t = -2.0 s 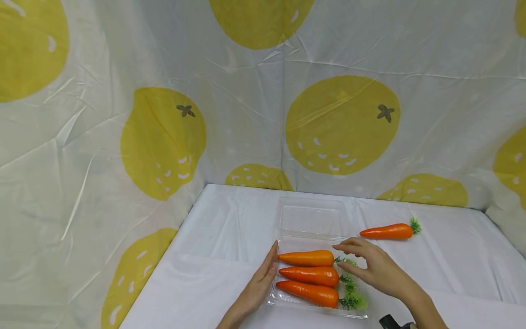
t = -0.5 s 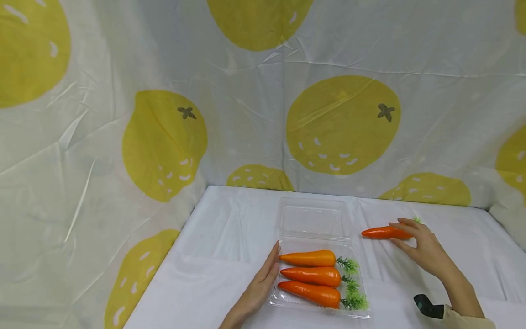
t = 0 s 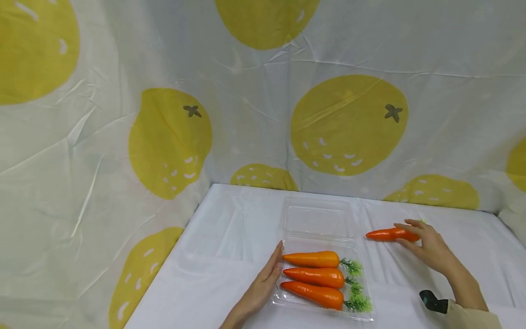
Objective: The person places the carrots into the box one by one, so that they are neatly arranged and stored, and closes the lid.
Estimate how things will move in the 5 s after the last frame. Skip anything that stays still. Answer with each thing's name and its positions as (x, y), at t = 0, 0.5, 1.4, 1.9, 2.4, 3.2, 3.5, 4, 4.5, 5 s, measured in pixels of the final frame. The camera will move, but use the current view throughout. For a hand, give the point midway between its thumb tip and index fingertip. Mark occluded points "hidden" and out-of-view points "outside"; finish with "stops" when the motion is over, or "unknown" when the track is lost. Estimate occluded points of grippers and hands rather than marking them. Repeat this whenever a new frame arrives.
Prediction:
orange toy carrot with green top: (396, 235) (396, 235) (395, 238) (395, 238) (399, 241) (393, 239) (388, 239) (373, 242) (345, 258) (327, 270)
right hand: (392, 236) (389, 237) (391, 241) (392, 242) (395, 245) (387, 241) (383, 242) (370, 247) (343, 260) (323, 273)

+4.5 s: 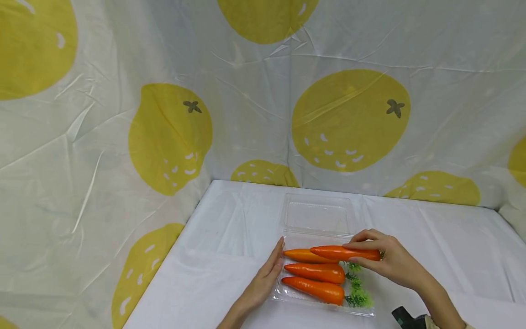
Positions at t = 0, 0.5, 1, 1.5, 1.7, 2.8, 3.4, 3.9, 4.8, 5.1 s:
orange toy carrot with green top: (347, 254) (328, 266) (320, 274) (314, 277) (314, 277) (315, 272) (316, 272) (321, 272) stops
right hand: (344, 257) (324, 269) (313, 278) (307, 280) (306, 280) (305, 275) (313, 267) (328, 250) (352, 229) (356, 227)

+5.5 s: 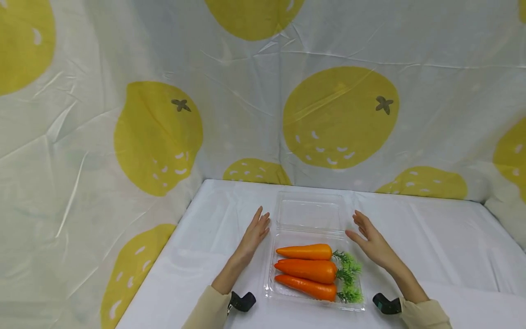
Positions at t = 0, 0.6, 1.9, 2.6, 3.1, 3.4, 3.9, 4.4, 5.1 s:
clear plastic box with hinged lid: (313, 249) (313, 249) (313, 247) (317, 247) (318, 239) (317, 237) (317, 239) (318, 245) (318, 252)
left hand: (258, 213) (261, 200) (260, 192) (267, 191) (267, 186) (266, 186) (265, 189) (264, 200) (270, 230)
right hand: (346, 222) (345, 216) (353, 209) (364, 208) (363, 204) (360, 204) (363, 208) (368, 215) (360, 239)

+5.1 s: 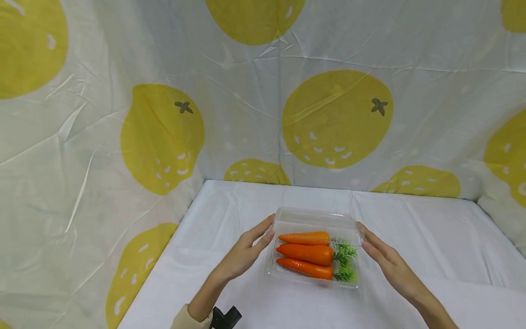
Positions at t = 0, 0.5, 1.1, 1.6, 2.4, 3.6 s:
left hand: (270, 226) (268, 240) (269, 253) (269, 257) stops
right hand: (357, 234) (351, 245) (349, 254) (350, 257) (352, 262) (356, 265)

